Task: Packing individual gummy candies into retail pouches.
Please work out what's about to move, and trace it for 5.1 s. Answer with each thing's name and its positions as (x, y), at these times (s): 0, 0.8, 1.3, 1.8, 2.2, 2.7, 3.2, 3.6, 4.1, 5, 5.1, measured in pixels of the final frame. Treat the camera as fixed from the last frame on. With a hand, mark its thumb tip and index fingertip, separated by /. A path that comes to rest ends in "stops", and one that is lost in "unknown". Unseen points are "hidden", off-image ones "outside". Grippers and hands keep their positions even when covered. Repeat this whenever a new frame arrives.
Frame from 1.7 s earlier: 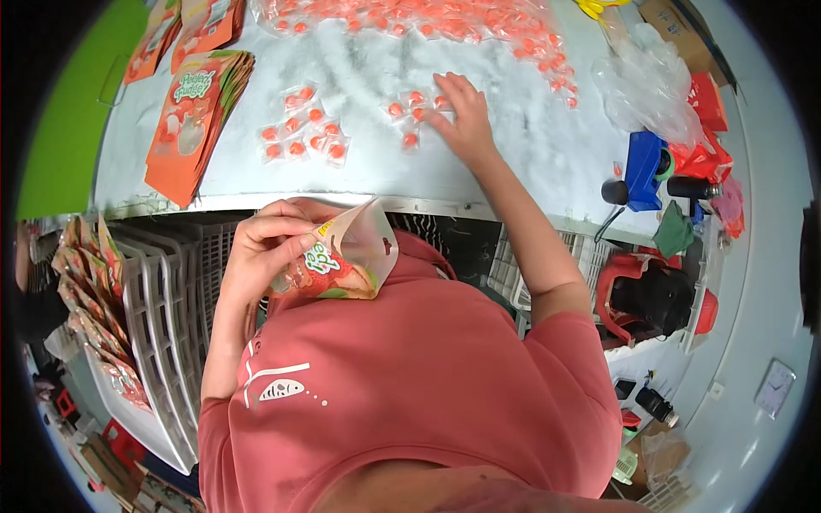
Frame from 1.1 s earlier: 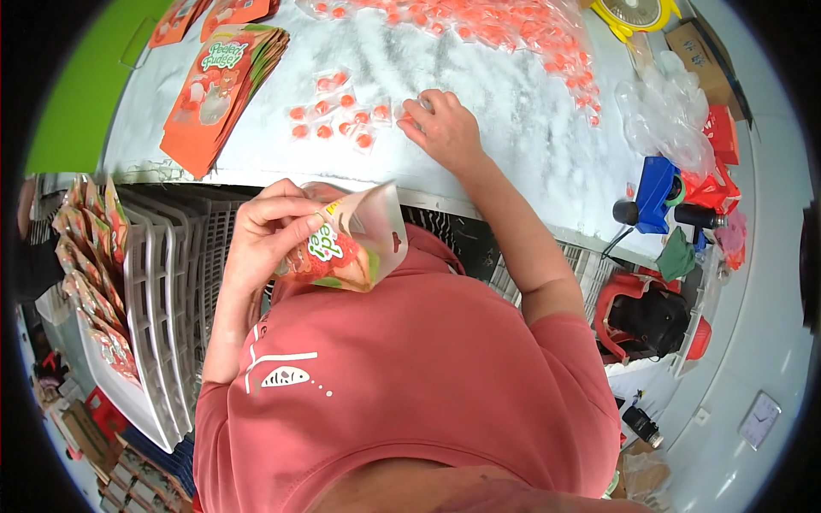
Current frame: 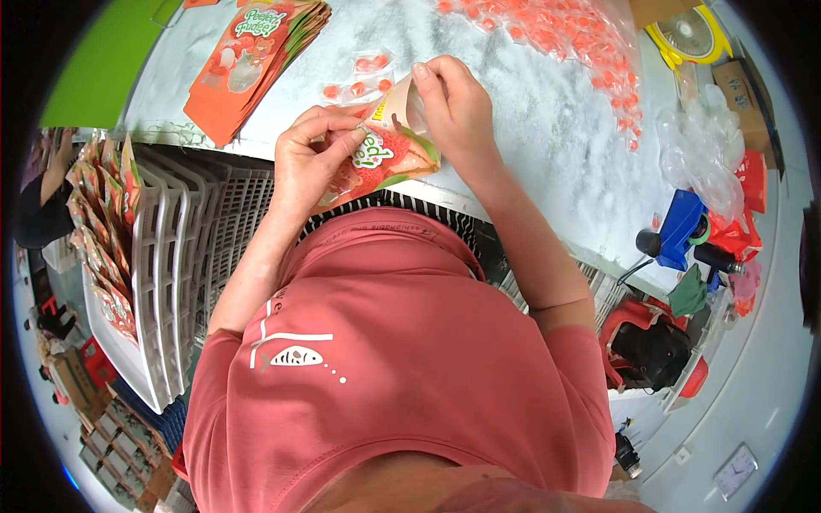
orange printed retail pouch: (378, 151) (327, 146) (301, 158) (323, 146) (353, 136) (360, 137) (362, 140) (317, 132) (251, 170) (319, 157) (320, 158)
larger bunch of wrapped gummies: (371, 76) (371, 76) (351, 97) (422, 81) (408, 78) (400, 98) (399, 96) (318, 121) (244, 166) hidden hidden
left hand: (361, 134)/(364, 125) (289, 147)/(290, 139) (266, 165)/(263, 157) (292, 143)/(293, 136) (332, 129)/(331, 124) (344, 126)/(342, 122) (342, 131)/(342, 127) (283, 150)/(278, 143) (220, 193)/(215, 183) (302, 151)/(301, 150) (307, 153)/(306, 151)
right hand: (420, 70)/(420, 76) (411, 123)/(425, 76) (363, 119)/(355, 79) (404, 84)/(408, 80) (389, 72)/(391, 69) (388, 70)/(401, 73) (399, 50)/(378, 49) (424, 94)/(433, 61) (320, 135)/(306, 107) (333, 101)/(335, 92) (333, 104)/(332, 92)

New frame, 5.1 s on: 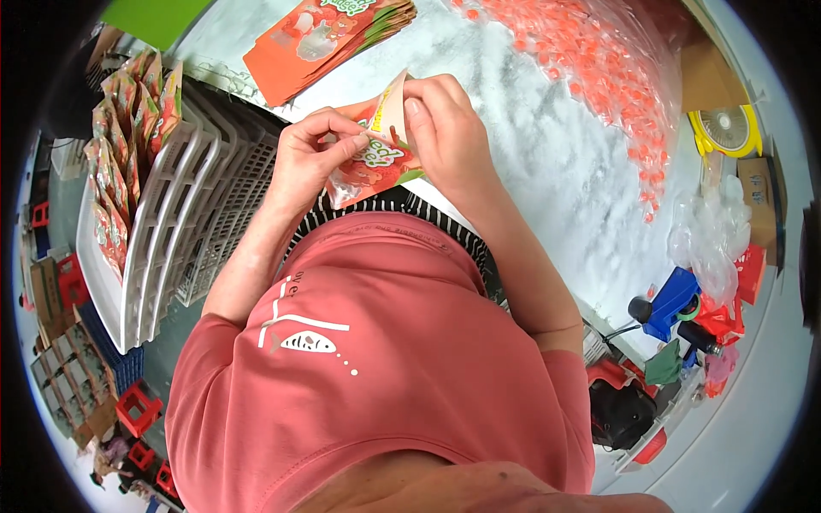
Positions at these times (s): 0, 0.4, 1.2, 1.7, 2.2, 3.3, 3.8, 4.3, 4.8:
orange printed retail pouch: (376, 149) (380, 157) (373, 179) (374, 187) (369, 185) (382, 221) stops
left hand: (362, 140)/(362, 138) (370, 151)/(370, 149) (354, 145)/(359, 135) (341, 149)/(347, 150) (334, 167)/(362, 166) (349, 214)/(371, 204) (357, 215)/(378, 198) (360, 214)/(382, 196) (357, 207)/(381, 192)
right hand: (407, 103)/(409, 91) (412, 100)/(419, 94) (404, 181)/(387, 161) (390, 221)/(379, 198) (383, 239)/(368, 195) (391, 250)/(374, 221) (390, 246)/(374, 227) (392, 245)/(392, 232) (388, 247)/(392, 232)

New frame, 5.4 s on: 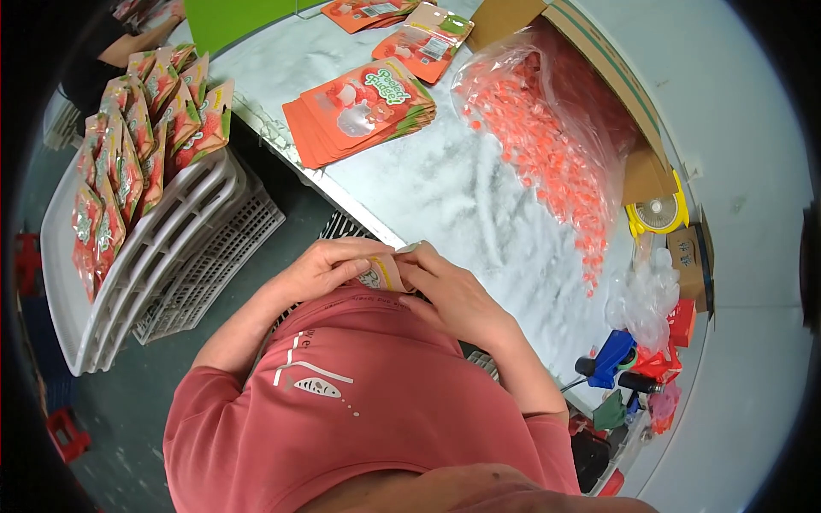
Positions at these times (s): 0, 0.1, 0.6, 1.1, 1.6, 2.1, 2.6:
orange printed retail pouch: (380, 272) (387, 282) (385, 282) (391, 275) (397, 268) (407, 279) (400, 267)
left hand: (369, 268)/(392, 254) (373, 274)/(396, 261) (368, 278)/(390, 270) (360, 271)/(377, 248) (371, 253)/(379, 250) (405, 266)/(408, 263) (385, 250)/(386, 253)
right hand: (399, 301)/(396, 277) (395, 307)/(392, 285) (394, 313)/(394, 295) (412, 293)/(415, 281) (438, 278)/(434, 258) (420, 274)/(431, 275) (436, 275)/(438, 273)

